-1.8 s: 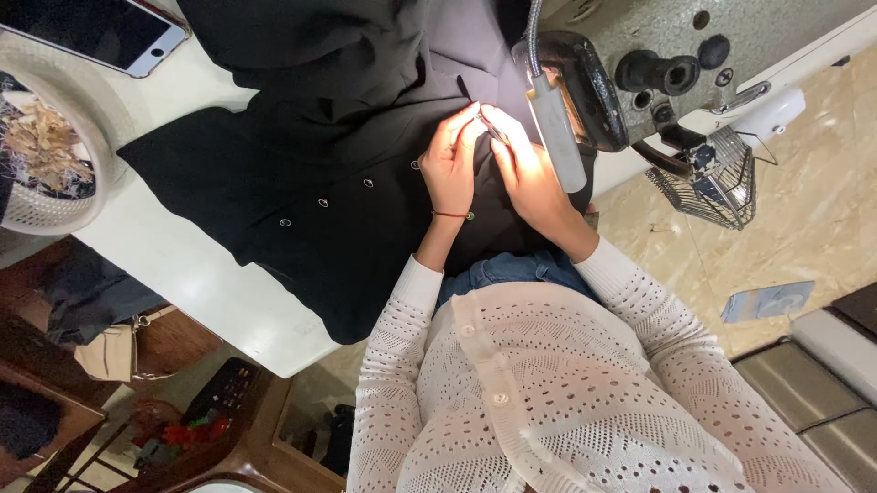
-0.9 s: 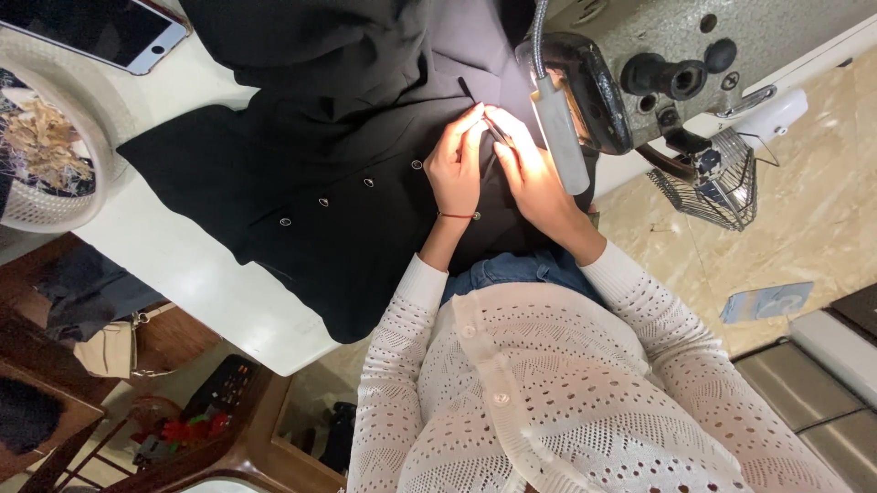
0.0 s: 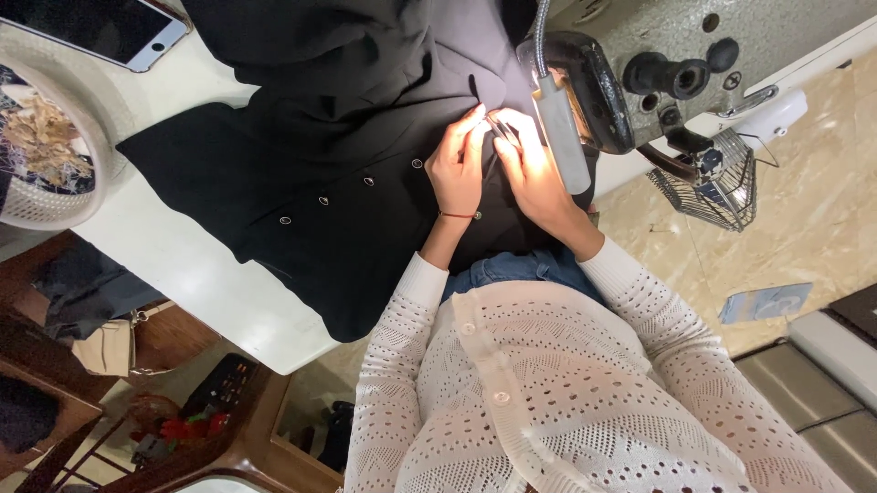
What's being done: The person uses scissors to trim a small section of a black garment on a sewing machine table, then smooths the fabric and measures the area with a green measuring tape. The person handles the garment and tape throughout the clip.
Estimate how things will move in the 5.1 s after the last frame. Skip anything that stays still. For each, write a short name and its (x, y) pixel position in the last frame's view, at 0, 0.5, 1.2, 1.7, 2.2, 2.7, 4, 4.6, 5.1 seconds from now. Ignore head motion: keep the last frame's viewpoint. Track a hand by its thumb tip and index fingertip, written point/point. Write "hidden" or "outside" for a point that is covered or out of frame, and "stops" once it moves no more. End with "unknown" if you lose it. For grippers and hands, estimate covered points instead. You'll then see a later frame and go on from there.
small metal thread scissors: (508, 136) (508, 136) (505, 136) (507, 136) (520, 135) (525, 117) (516, 160) (518, 136) (517, 135)
left hand: (479, 125)/(480, 113) (476, 126)/(480, 112) (474, 125)/(478, 110) (476, 127)/(480, 116) (471, 116)/(480, 100) (480, 128)/(475, 114) (475, 115)/(469, 105) stops
right hand: (492, 138)/(494, 112) (489, 140)/(492, 117) (487, 140)/(488, 109) (490, 135)/(493, 110) (495, 138)/(502, 110) (493, 118)/(507, 97) (494, 158)/(485, 135) (497, 143)/(515, 134) (479, 139)/(503, 134)

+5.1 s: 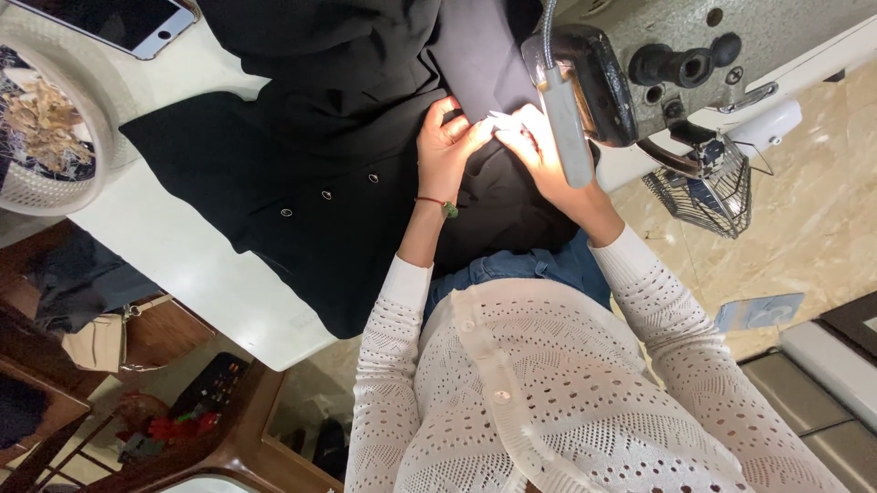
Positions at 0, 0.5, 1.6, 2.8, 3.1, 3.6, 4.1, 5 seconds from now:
small metal thread scissors: (519, 131) (520, 131) (517, 151) (525, 135) (527, 120) (520, 118) (527, 117) (521, 134)
left hand: (489, 124)/(468, 100) (488, 123)/(467, 99) (486, 123)/(467, 100) (490, 118)/(471, 93) (484, 117)/(469, 95) (494, 121)/(478, 103) (490, 122)/(482, 137) (490, 121)/(486, 132)
right hand: (482, 135)/(506, 131) (484, 135)/(510, 140) (519, 141)/(508, 114) (504, 137)/(503, 117) (500, 123)/(506, 105) (492, 117)/(500, 102) (506, 110)/(504, 124) (497, 138)/(513, 126)

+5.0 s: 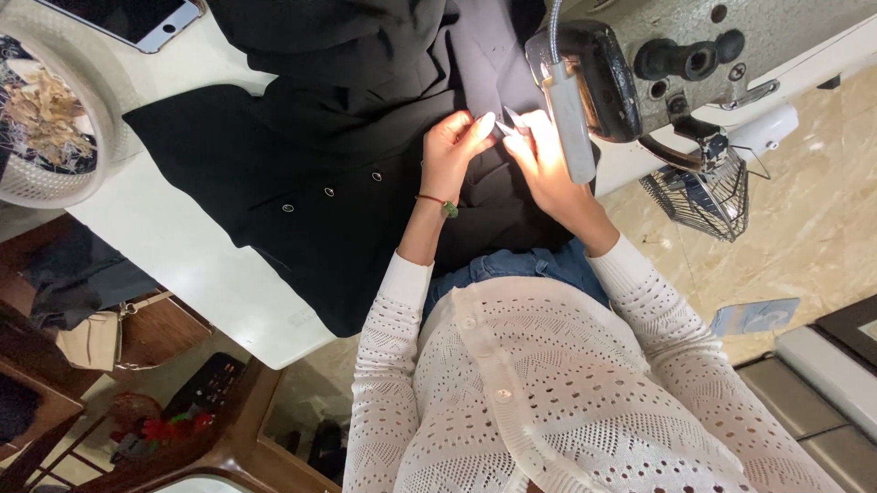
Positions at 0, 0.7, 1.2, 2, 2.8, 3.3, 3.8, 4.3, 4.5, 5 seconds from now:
small metal thread scissors: (522, 133) (515, 130) (519, 123) (518, 167) (514, 164) (514, 165) (512, 135) (509, 132) (515, 165) (513, 148)
right hand: (498, 136)/(514, 125) (492, 133)/(505, 128) (498, 125)/(507, 124) (517, 143)/(510, 118) (514, 142)/(508, 112) (512, 141)/(504, 112) (508, 136)/(505, 103) (507, 133)/(502, 101) (510, 137)/(503, 109) (512, 134)/(504, 110)

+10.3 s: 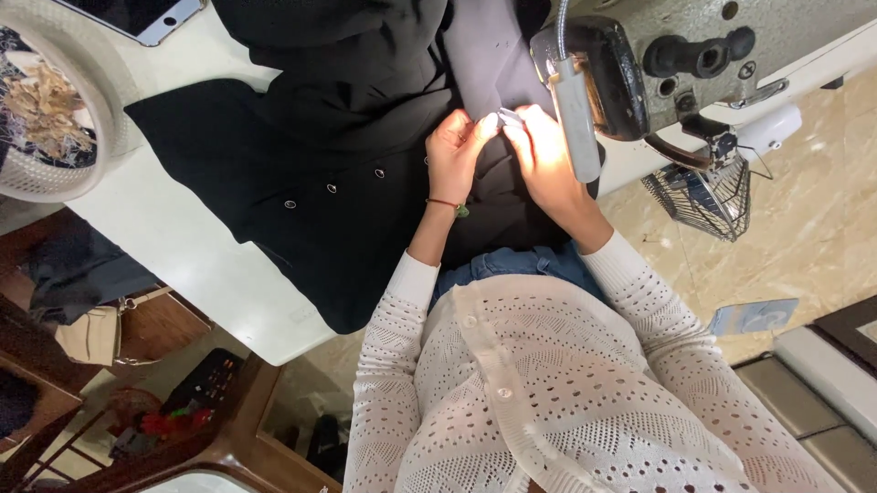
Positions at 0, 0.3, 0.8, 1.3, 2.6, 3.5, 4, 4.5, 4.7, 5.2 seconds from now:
black buttoned garment: (385, 140) (386, 141) (386, 139) (385, 138) (382, 137) (363, 160) (350, 172) stops
small metal thread scissors: (515, 123) (514, 121) (515, 118) (511, 115) hidden (534, 178) (559, 128) (581, 134) (590, 136) (612, 142)
left hand: (487, 120)/(486, 124) (487, 120)/(487, 118) (488, 118)/(490, 120) (493, 116)/(491, 124) (501, 122)/(492, 105) (434, 175)/(435, 172) (457, 169)/(454, 147) (448, 142)/(444, 135) (454, 144)/(454, 138) (451, 133)/(450, 149)
right hand: (498, 126)/(507, 108) (498, 123)/(501, 118) (489, 125)/(501, 114) (496, 124)/(506, 110) (513, 109)/(520, 113) (516, 180)/(527, 143) (539, 134)/(569, 106) (563, 118)/(569, 123) (591, 99)/(601, 87) (506, 134)/(503, 126)

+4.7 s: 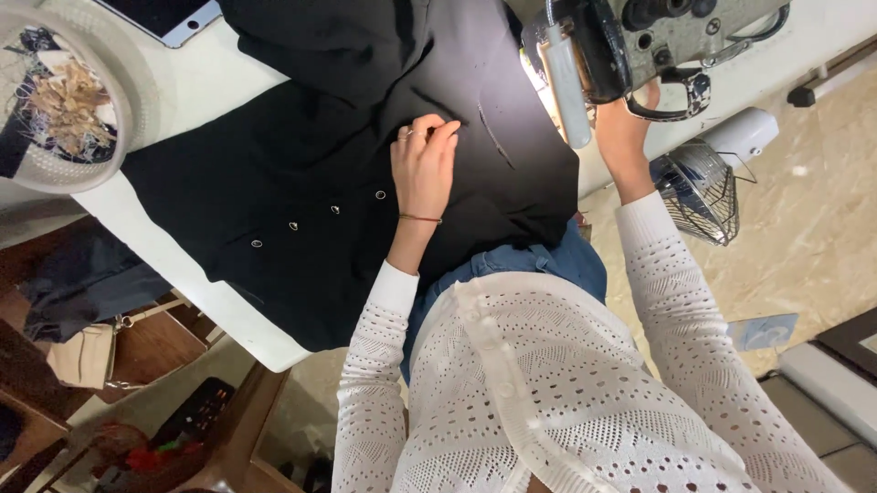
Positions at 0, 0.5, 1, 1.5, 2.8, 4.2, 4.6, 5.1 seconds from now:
black buttoned garment: (359, 162) (359, 160) (362, 155) (373, 156) (372, 155) (367, 156) (339, 172) (334, 176)
small metal thread scissors: (581, 120) (601, 127) stops
left hand: (455, 135)/(455, 129) (452, 128)/(451, 141) (454, 129)/(445, 135) (458, 118)/(450, 118) (458, 121)/(458, 121) (460, 146)/(447, 115) (418, 199)/(389, 148) (398, 200)/(378, 155)
right hand: (580, 89)/(587, 79) (503, 120)/(500, 112) (481, 118)/(464, 103) (482, 120)/(480, 119) (488, 113)/(486, 123) (525, 121)/(525, 104) (483, 130)/(482, 91) (479, 165)/(490, 170)

